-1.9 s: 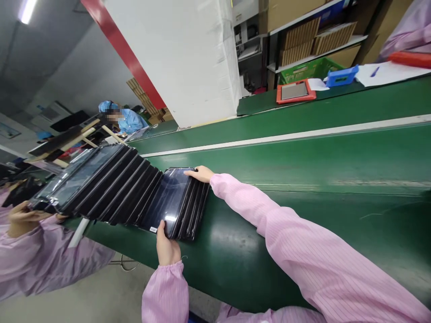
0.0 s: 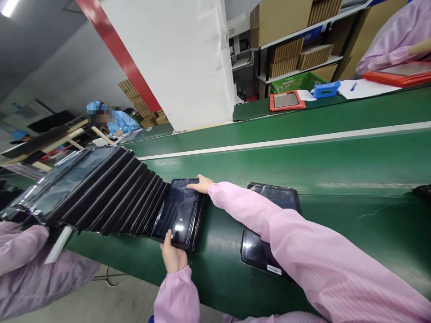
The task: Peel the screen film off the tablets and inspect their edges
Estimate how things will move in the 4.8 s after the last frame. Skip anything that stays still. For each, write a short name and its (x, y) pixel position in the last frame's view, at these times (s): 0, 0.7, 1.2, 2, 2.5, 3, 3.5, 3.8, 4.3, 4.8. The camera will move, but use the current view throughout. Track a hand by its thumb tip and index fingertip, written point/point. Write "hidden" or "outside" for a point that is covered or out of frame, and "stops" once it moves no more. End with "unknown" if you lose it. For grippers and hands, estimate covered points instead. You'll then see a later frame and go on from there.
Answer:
black tablet: (268, 230) (268, 230) (268, 230) (314, 229) (320, 238) stops
black tablet: (178, 212) (219, 221) (236, 224) (251, 227) (252, 230) (252, 230) (252, 232) stops
clear screen film: (178, 212) (219, 221) (236, 224) (251, 227) (252, 230) (252, 229) (237, 227) (230, 225) (235, 234) (254, 233)
clear screen film: (268, 230) (268, 230) (268, 230) (314, 229) (320, 238) stops
left hand: (170, 229)/(169, 228) (210, 249)/(203, 246) unknown
right hand: (189, 183)/(192, 181) (223, 192)/(224, 188) (250, 195)/(245, 176) (331, 245)/(334, 221) (338, 250)/(336, 226) (334, 242)/(343, 216) (287, 268)/(278, 267) (285, 266)/(277, 266) (275, 241)/(267, 239) (261, 200)/(260, 201)

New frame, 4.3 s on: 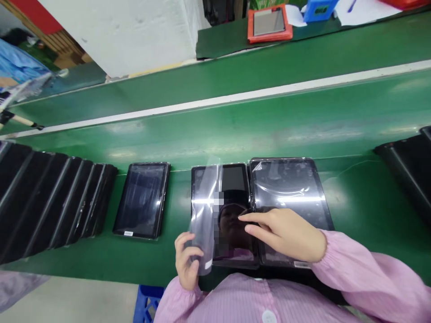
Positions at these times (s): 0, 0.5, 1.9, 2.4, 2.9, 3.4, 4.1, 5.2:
black tablet: (290, 202) (290, 202) (290, 202) (290, 202) (290, 202) (283, 213) (289, 213) (290, 216)
clear screen film: (205, 214) (224, 213) (220, 216) stops
clear screen film: (290, 202) (290, 202) (290, 202) (290, 202) (290, 202) (290, 202) (300, 222) (294, 217)
left hand: (196, 258)/(200, 257) (212, 255)/(187, 227) (194, 245)/(185, 228) (222, 239)/(229, 223) (257, 248)/(257, 223) (277, 244)/(276, 221) (246, 217)/(249, 199) (259, 227)/(246, 199)
right hand: (246, 226)/(238, 220) (233, 176)/(232, 176) (235, 175)/(233, 157) (259, 281)/(242, 279) (338, 236)/(328, 225) (299, 165)/(296, 162) (321, 167)/(330, 174) (320, 171)/(315, 166)

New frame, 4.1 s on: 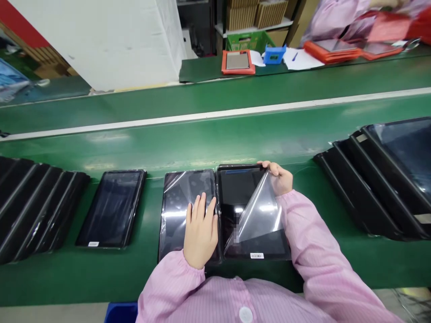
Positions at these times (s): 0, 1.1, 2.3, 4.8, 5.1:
black tablet: (252, 212) (250, 213) (250, 213) (210, 176) (252, 195)
black tablet: (189, 214) (189, 214) (189, 214) (205, 185) (248, 206)
clear screen film: (259, 218) (251, 212) (224, 209) hidden hidden
left hand: (212, 216)/(215, 199) (224, 224)/(213, 199) (222, 226)/(219, 210) (202, 222)/(195, 204) unknown
right hand: (272, 170)/(279, 176) (267, 172)/(263, 168) (275, 165)/(266, 157) (252, 218)/(249, 186) (274, 225)/(277, 203)

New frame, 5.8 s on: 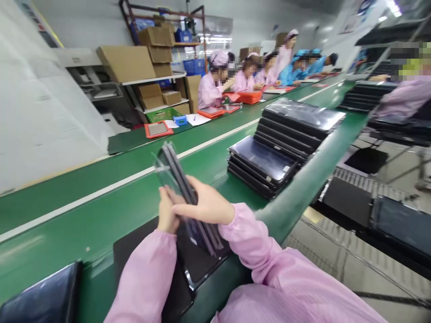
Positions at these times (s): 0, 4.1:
left hand: (165, 186)/(180, 186) (174, 187)/(187, 189)
right hand: (174, 209)/(176, 182) (189, 206)/(175, 181)

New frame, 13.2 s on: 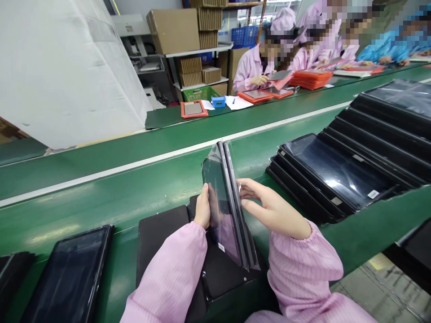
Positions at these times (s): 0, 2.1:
black tablet: (236, 206) (248, 251)
black tablet: (223, 208) (235, 252)
right hand: (243, 201)/(225, 185) (246, 200)/(232, 159)

